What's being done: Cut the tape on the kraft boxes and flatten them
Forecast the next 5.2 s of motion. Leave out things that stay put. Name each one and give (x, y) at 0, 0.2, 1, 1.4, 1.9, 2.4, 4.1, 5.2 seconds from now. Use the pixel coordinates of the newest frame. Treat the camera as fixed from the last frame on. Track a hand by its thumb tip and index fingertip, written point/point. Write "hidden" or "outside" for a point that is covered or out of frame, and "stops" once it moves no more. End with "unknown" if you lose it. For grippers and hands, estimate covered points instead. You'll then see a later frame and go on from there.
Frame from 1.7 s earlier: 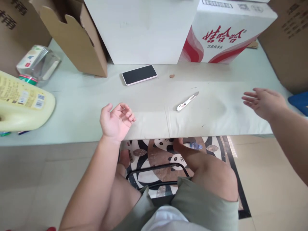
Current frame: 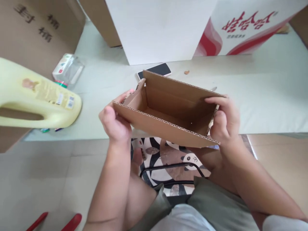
kraft cardboard box: (171, 110) (180, 106) (181, 112) (178, 111) (174, 88) (188, 86) (179, 91) (186, 92)
white utility knife: (213, 89) (213, 89) (213, 89) (213, 89) (213, 89) (213, 89) (203, 99) (251, 133)
left hand: (104, 104)/(132, 97) (125, 99)/(147, 105) (146, 98)/(152, 96) (137, 100)/(145, 96) unknown
right hand: (215, 110)/(204, 101) (208, 107)/(221, 87) (213, 112)/(210, 104) (221, 109)/(212, 96) (204, 116)/(218, 93) (208, 109)/(207, 89) (203, 110)/(200, 104) (250, 142)/(224, 134)

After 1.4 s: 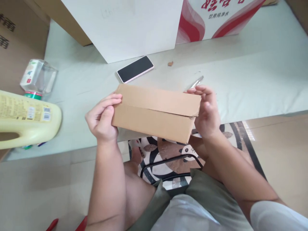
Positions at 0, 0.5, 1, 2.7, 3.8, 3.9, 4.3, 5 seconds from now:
kraft cardboard box: (155, 113) (146, 89) (165, 83) (154, 91) (161, 91) stops
white utility knife: (195, 83) (195, 83) (195, 83) (189, 93) (226, 136) (223, 136) (209, 134) (200, 139)
right hand: (203, 104)/(194, 90) (184, 115)/(196, 87) (189, 106)/(186, 84) (190, 104)/(187, 98) (223, 146)/(203, 133) unknown

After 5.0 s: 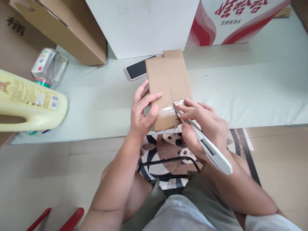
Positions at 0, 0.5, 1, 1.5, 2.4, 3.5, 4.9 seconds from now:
kraft cardboard box: (169, 89) (171, 89) (170, 89) (174, 88) (175, 88) (181, 85) (159, 82)
white utility knife: (204, 139) (224, 138) (221, 136) (237, 135) (236, 122) (240, 118) (199, 91)
left hand: (156, 110)/(160, 97) (157, 108)/(162, 96) (156, 108)/(160, 96) (157, 108)/(162, 95) (156, 105)/(161, 92) (141, 99)/(122, 91) (129, 96)/(129, 97)
right hand: (184, 125)/(180, 123) (196, 126)/(190, 123) (193, 124)/(189, 124) (201, 124)/(196, 124) (208, 111)/(199, 116) (242, 109)/(224, 115) unknown

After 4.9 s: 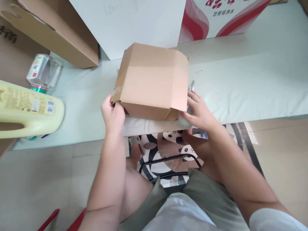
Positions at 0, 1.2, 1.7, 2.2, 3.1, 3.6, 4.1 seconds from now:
kraft cardboard box: (152, 80) (161, 80) (155, 94) (143, 106) (149, 89) (304, 64) outside
left hand: (122, 97)/(122, 97) (140, 104)/(132, 97) (119, 91)/(120, 101) (110, 96)/(111, 102) (111, 95)/(112, 92) (119, 99)/(124, 99) (129, 95)/(134, 98)

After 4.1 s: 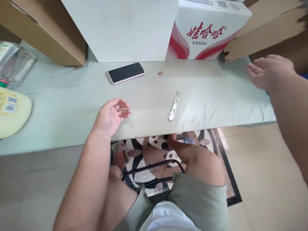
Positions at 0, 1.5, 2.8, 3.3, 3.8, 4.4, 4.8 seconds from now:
kraft cardboard box: (48, 32) (69, 54) (146, 108) (148, 109) (150, 109) (151, 113) (147, 116)
left hand: (118, 100)/(124, 103) (32, 107)/(41, 113) (63, 85)/(87, 91) (75, 93)/(93, 105) (81, 99)/(95, 114) (106, 103)/(104, 90) (107, 103)/(105, 92)
right hand: (260, 58)/(252, 64) (72, 66)/(76, 74) (177, 106)/(171, 106) (179, 106)/(174, 108) (173, 104)/(175, 100) (179, 114)/(177, 103) (176, 114)/(170, 117)

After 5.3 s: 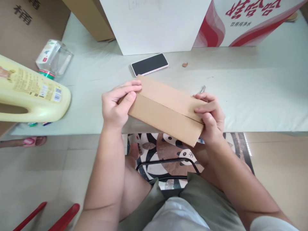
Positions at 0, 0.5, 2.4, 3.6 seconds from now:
kraft cardboard box: (167, 110) (157, 99) (186, 89) (167, 97)
white utility knife: (202, 90) (202, 90) hidden (200, 102)
left hand: (137, 90)/(141, 89) (115, 87)/(117, 82) unknown
right hand: (206, 114)/(194, 114) (194, 115)/(195, 93) (201, 111)/(197, 88) (195, 107)/(195, 100)

